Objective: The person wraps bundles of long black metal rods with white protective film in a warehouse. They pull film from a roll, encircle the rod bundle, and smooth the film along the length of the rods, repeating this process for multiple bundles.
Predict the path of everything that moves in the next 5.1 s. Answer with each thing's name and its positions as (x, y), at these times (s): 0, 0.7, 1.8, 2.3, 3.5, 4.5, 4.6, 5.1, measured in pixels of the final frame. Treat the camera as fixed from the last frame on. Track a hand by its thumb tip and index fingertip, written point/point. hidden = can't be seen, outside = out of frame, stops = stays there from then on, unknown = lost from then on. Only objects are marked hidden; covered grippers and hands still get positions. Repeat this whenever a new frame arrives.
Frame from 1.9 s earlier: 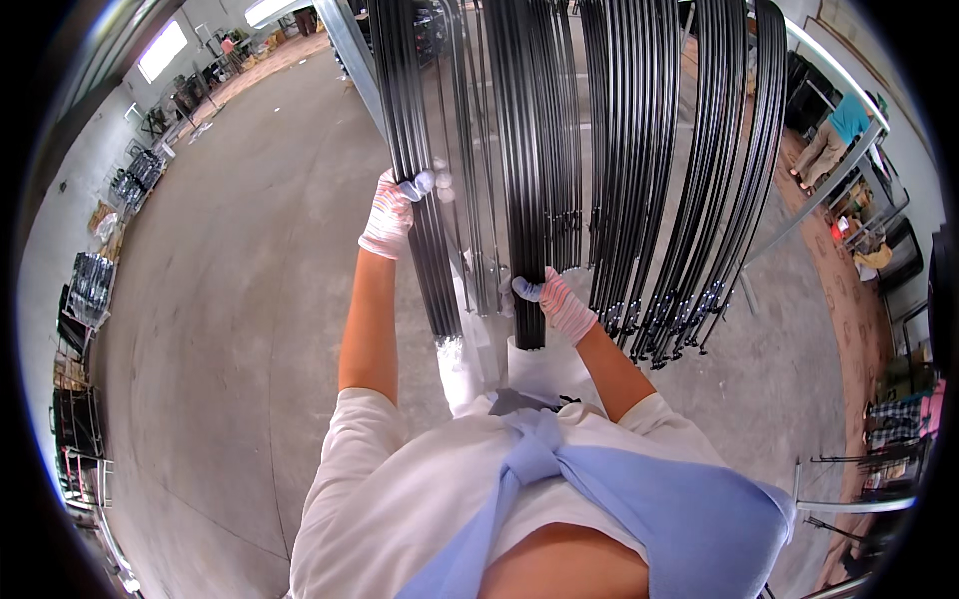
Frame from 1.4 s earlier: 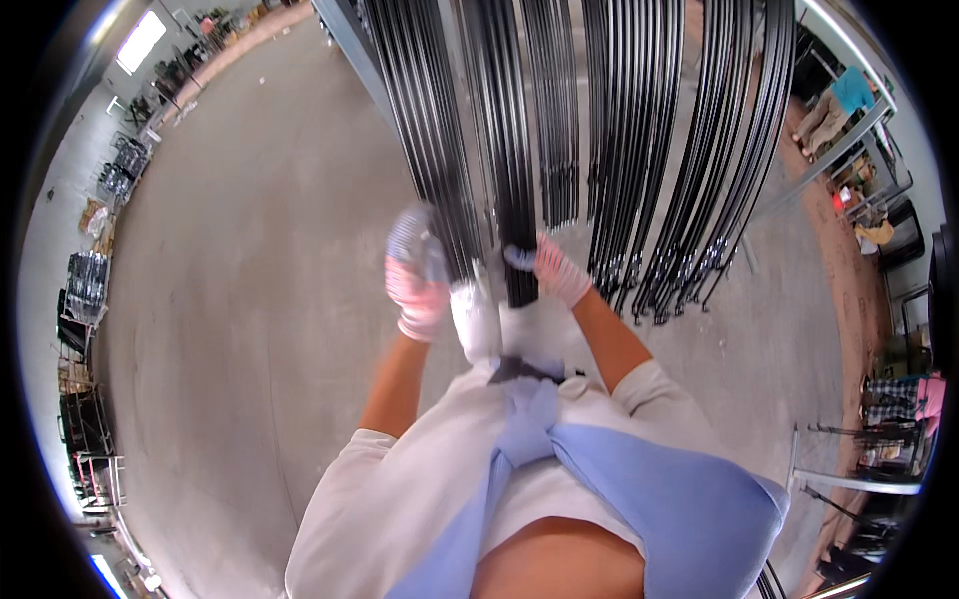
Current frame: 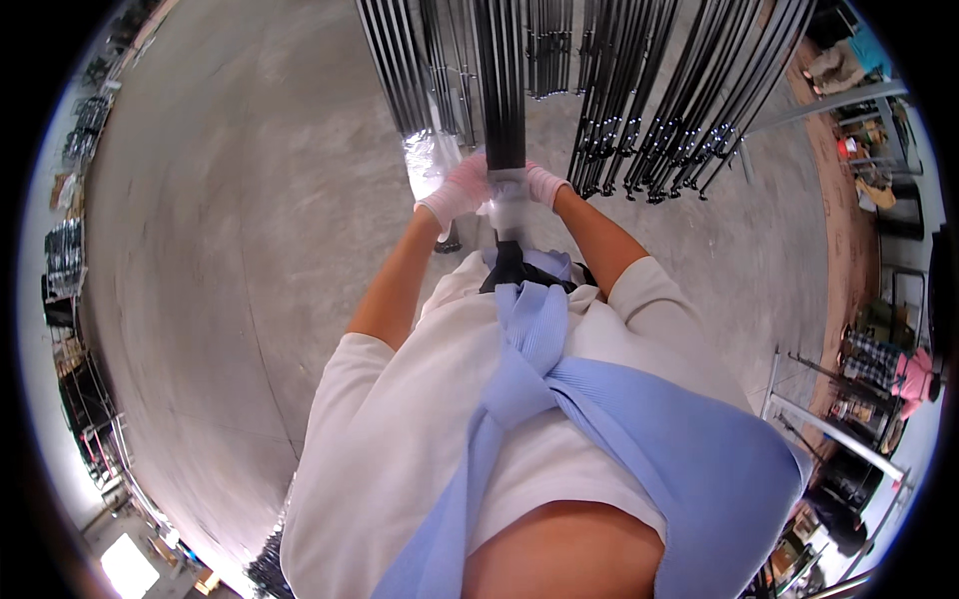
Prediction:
black metal rod bundle: (502, 67) outside outside (490, 48) (518, 71) (539, 55) stops
roll of stretch film: hidden hidden (518, 7) (519, 201) (560, 208) (573, 202) (575, 201) (568, 206)
translucent white protective sheet: (509, 201) (498, 206) (484, 204) (479, 193) (523, 196) (539, 193) stops
left hand: (511, 188)/(510, 170) (477, 199)/(465, 190) (472, 196)/(479, 184) (479, 191)/(507, 184) (523, 207)/(529, 193) (533, 189)/(543, 176) (539, 193)/(546, 179) (534, 197)/(536, 185)
right hand: (492, 158)/(485, 165) (510, 178)/(505, 181) (518, 21)/outside (531, 200)/(513, 180) (580, 211)/(545, 190) (583, 195)/(564, 175) (585, 191)/(566, 177) (576, 190)/(568, 172)

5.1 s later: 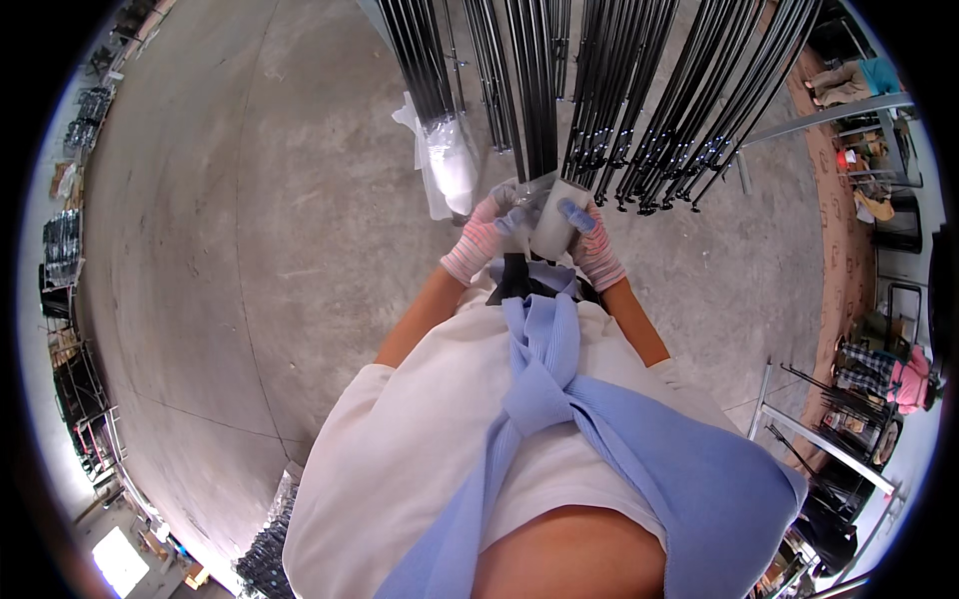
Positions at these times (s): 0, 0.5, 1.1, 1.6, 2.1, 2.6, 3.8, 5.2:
black metal rod bundle: (535, 72) (535, 64) (544, 60) outside outside outside (488, 70) (488, 70)
roll of stretch film: (559, 220) (548, 214) (562, 203) (560, 215) (535, 215) hidden (471, 178) (518, 213)
translucent white protective sheet: (526, 204) (518, 205) (528, 203) (515, 209) (505, 214) (516, 209) (510, 224) hidden
left hand: (525, 210)/(528, 198) (504, 172)/(507, 169) (513, 168)/(518, 166) (540, 215)/(545, 195) (497, 198)/(500, 200) (492, 202)/(502, 198) (471, 178)/(477, 162) (524, 250)/(509, 200)
right hand: (567, 205)/(561, 185) (563, 199)/(561, 179) (555, 204)/(564, 174) (552, 221)/(557, 191) (531, 208)/(526, 192) (532, 148)/(514, 144) (522, 152)/(517, 132) (542, 201)/(558, 178)

